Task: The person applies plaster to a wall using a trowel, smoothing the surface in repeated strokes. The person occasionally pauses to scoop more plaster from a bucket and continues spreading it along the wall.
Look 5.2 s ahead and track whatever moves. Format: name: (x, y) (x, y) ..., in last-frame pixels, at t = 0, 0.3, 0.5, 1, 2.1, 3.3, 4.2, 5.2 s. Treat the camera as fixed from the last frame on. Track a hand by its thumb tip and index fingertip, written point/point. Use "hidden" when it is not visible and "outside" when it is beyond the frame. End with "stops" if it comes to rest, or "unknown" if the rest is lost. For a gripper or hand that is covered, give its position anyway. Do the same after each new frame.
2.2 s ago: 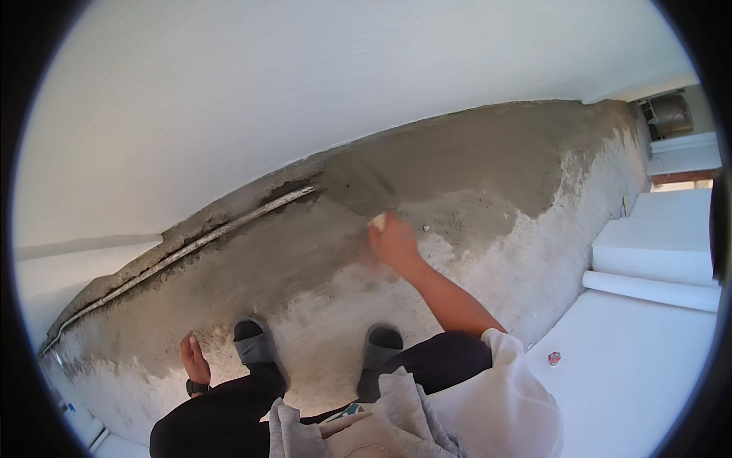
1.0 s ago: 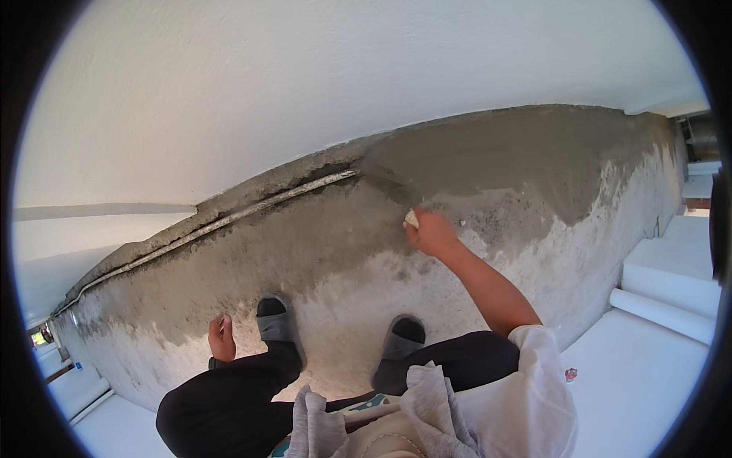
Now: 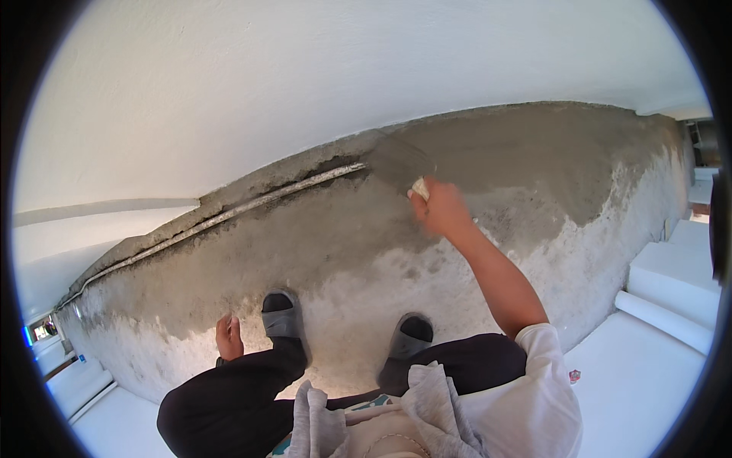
metal trowel with pale handle: (404, 167) (406, 164) (406, 165) (408, 162) (409, 146) (405, 170) (414, 164) (472, 148)
left hand: (233, 319)/(230, 314) (233, 323)/(230, 318) (232, 323)/(229, 319) (230, 317)/(228, 314) (227, 316)/(226, 313) (238, 315)/(235, 310) (238, 311)/(234, 306) (226, 301)/(223, 296)
right hand: (416, 196)/(426, 192) (428, 182)/(435, 175) (427, 182)/(434, 174) (433, 177)/(435, 169) (433, 154)/(436, 150) (416, 193)/(427, 197) (432, 168)/(440, 179) (485, 154)/(489, 170)

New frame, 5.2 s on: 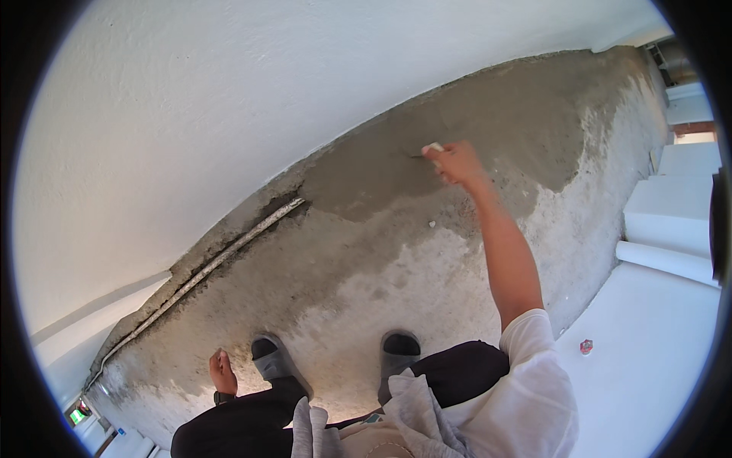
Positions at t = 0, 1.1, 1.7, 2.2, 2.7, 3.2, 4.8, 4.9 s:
metal trowel with pale handle: (409, 147) (479, 111) (401, 153) (471, 110) (418, 132) (383, 152) (362, 172) (369, 169)
left hand: (223, 354)/(220, 350) (222, 360)/(221, 356) (227, 364)/(226, 361) stops
right hand: (424, 150)/(435, 164) (484, 124)/(496, 130) (420, 167)/(437, 168) (470, 133)/(481, 134) (425, 161)/(437, 156) (391, 183)/(402, 175) (383, 180)/(398, 183) (384, 178)/(399, 181)

